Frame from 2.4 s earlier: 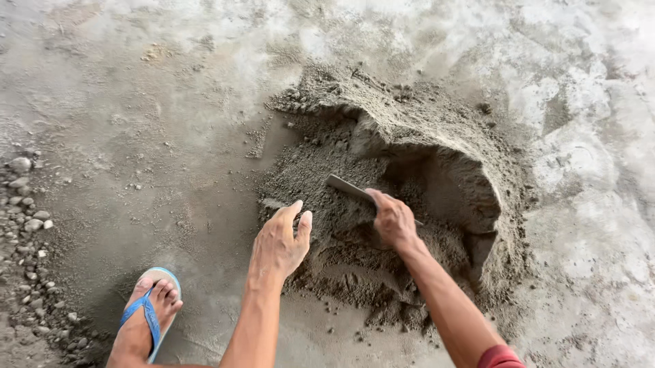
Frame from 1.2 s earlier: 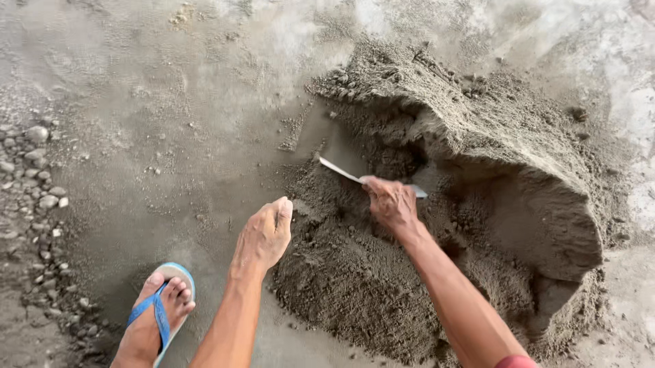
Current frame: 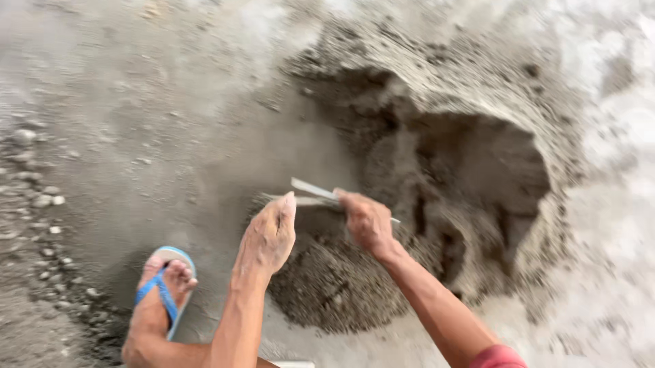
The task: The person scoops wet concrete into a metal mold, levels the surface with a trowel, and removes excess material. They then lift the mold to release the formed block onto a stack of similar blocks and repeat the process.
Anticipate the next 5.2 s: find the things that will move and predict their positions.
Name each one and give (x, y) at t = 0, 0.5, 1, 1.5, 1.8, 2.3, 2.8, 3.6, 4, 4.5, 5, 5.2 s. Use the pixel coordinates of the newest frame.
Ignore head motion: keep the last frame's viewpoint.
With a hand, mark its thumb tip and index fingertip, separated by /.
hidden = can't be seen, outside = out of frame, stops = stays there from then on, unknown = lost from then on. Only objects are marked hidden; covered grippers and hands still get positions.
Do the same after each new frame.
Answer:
flat rectangular metal scraper: (338, 199) (442, 220) (485, 328) (439, 275) (461, 309) (391, 331) (416, 295) hidden hidden hidden hidden hidden
left hand: (289, 200)/(292, 197) (418, 221)/(402, 226) (432, 264)/(416, 261) (395, 254)/(381, 246) (423, 283)/(404, 270) (395, 302)/(388, 291) (350, 300)/(345, 278) outside outside outside outside outside
right hand: (352, 211)/(341, 206) (446, 242)/(439, 233) (494, 337)/(504, 325) (435, 298)/(437, 270) (469, 323)/(478, 307) (398, 340)/(412, 325) (421, 315)/(434, 283) outside outside outside outside outside

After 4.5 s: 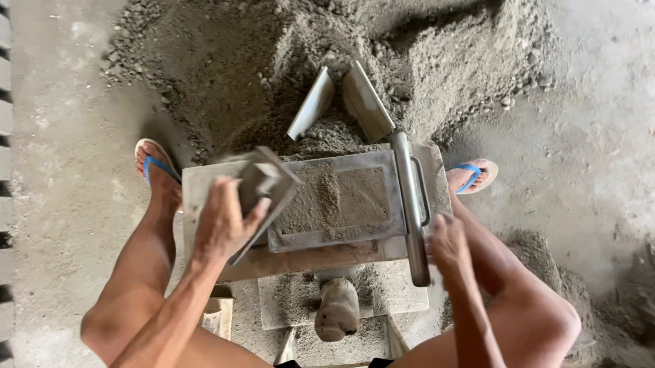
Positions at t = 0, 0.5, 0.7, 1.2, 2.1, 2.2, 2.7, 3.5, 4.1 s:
dark metal press lid with raised grip: (262, 199) (338, 198) (336, 200) (335, 200) (316, 195) (316, 198) (314, 209) stops
steel pipe: (410, 209) (408, 209) (410, 208) (421, 237) (344, 243) (340, 225) (343, 218) (352, 236) (347, 243)
left hand: (266, 208)/(243, 193) (359, 219)/(341, 192) (357, 221)/(340, 194) (364, 219)/(347, 179) (313, 242)/(295, 183) (313, 238)/(295, 181) (316, 245)/(298, 188) (316, 245)/(294, 188) (308, 249)/(291, 192)
right hand: (441, 220)/(440, 220) (429, 219)/(420, 220) (430, 217)/(421, 214) (428, 214)/(428, 210) (323, 218)/(326, 243) (320, 208)/(326, 234) (327, 218)/(335, 230) (331, 215)/(339, 246) (332, 225)/(336, 250)

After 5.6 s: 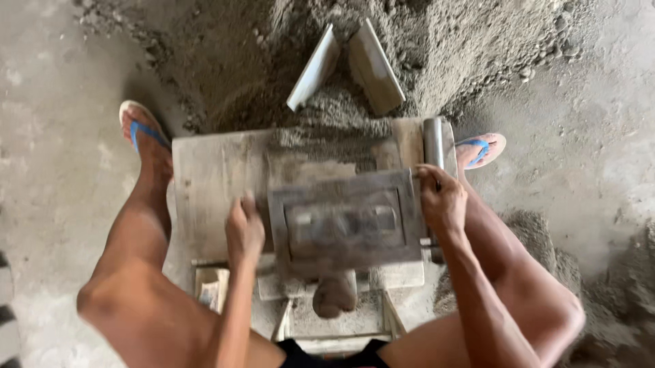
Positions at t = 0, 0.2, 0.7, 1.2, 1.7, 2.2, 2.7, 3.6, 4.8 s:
metal block mold with two handles: (345, 222) (343, 171) (342, 264) (346, 285) (348, 278) (348, 278) (348, 278) (348, 278) hidden
dark metal press lid with raised grip: (343, 222) (342, 174) (341, 260) (351, 329) (351, 329) (358, 328) (261, 237) (216, 214) hidden
left hand: (247, 195)/(254, 201) (247, 166)/(256, 175) (281, 191)/(276, 197) (272, 273)/(281, 281) (280, 288)/(277, 292) (376, 367)/(365, 330) (280, 256)/(252, 248) (280, 288)/(296, 295) unknown
right hand: (419, 169)/(415, 170) (413, 124)/(408, 127) (444, 270)/(436, 268) (424, 265)/(419, 280) (422, 285)/(415, 279) outside/(422, 339) (284, 248)/(279, 210) (431, 282)/(420, 286) unknown

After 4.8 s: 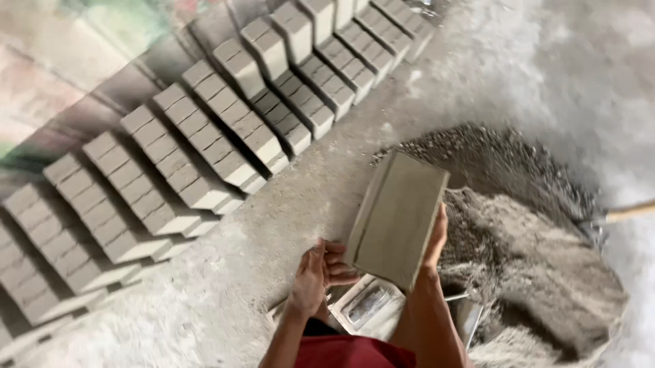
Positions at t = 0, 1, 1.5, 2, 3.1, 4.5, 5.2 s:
freshly molded concrete block: (399, 220) (259, 22) (261, 74) (259, 78) (230, 56) hidden hidden
black rectangular base board: hidden (289, 39) (275, 87) (269, 88) (279, 80) outside (419, 366)
left hand: (324, 246)/(351, 255) (227, 25)/(220, 17) (245, 81)/(246, 80) (240, 81)/(245, 86) (250, 81)/(250, 82) outside (416, 357)/(408, 339)
right hand: (442, 211)/(420, 216) (274, 13)/(270, 11) (271, 62)/(266, 62) (267, 61)/(264, 64) (291, 68)/(287, 75) outside outside

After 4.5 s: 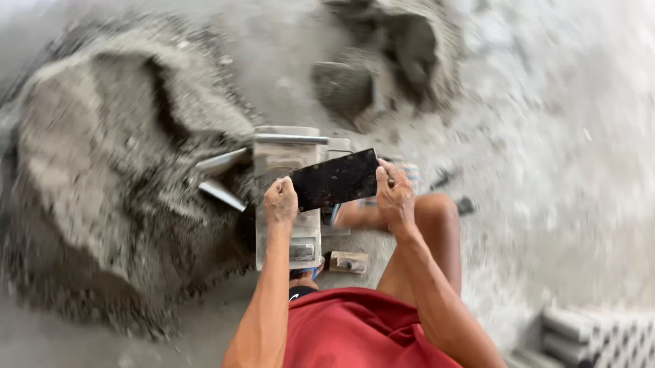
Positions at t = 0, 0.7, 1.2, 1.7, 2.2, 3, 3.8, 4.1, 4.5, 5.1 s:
metal block mold with two handles: hidden (346, 196) (346, 196) (346, 196) (346, 196) (349, 194) (295, 196) stops
black rectangular base board: (334, 180) (302, 181) (262, 184) (291, 198) stops
pale metal scoop plate: (222, 195) (222, 195) (222, 195) (222, 195) (222, 195) (222, 195) (222, 195) (222, 195) (214, 208) (215, 215)
brownish metal scoop plate: (222, 160) (222, 160) (222, 160) (222, 160) (222, 160) (222, 160) (222, 160) (222, 160) (220, 169) (216, 173)
left hand: (288, 187)/(295, 195) (299, 195)/(293, 207) (267, 191)/(255, 208) (297, 205)/(285, 222) (308, 214)/(311, 214) (335, 228)/(338, 230) (288, 243)/(290, 240) (264, 236)/(262, 238) (216, 212)/(217, 213) (219, 216)/(220, 218)
right hand: (384, 177)/(380, 168) (302, 156)/(298, 153) (269, 169)/(257, 160) (295, 182)/(287, 174) (312, 177)/(316, 175) (349, 163)/(346, 161) (290, 156)/(294, 161) (274, 150)/(271, 150) (221, 171)/(225, 168) (216, 179)/(221, 175)

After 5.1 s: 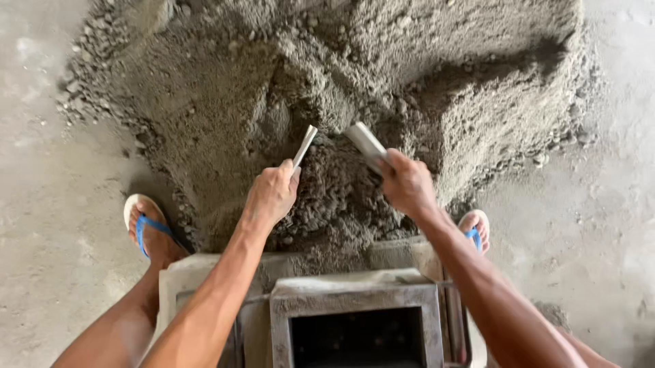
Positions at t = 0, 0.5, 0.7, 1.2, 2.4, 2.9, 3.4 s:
pale metal scoop plate: (296, 164) (287, 193) (291, 195) (287, 218) (323, 242) (283, 190) (257, 221)
brownish metal scoop plate: (377, 158) (382, 186) (385, 190) (445, 208) (422, 303) (359, 230) (345, 245)
left hand: (295, 181)/(292, 180) (289, 202)/(291, 212) (291, 202)/(293, 208) (293, 289)/(297, 290) (302, 304)/(325, 281) (275, 211)/(271, 192) (247, 263)/(239, 234)
right hand: (381, 166)/(389, 177) (380, 190)/(375, 206) (383, 192)/(376, 202) (447, 259)/(428, 256) (456, 345)/(440, 340) (358, 226)/(362, 226) (344, 261)/(341, 253)

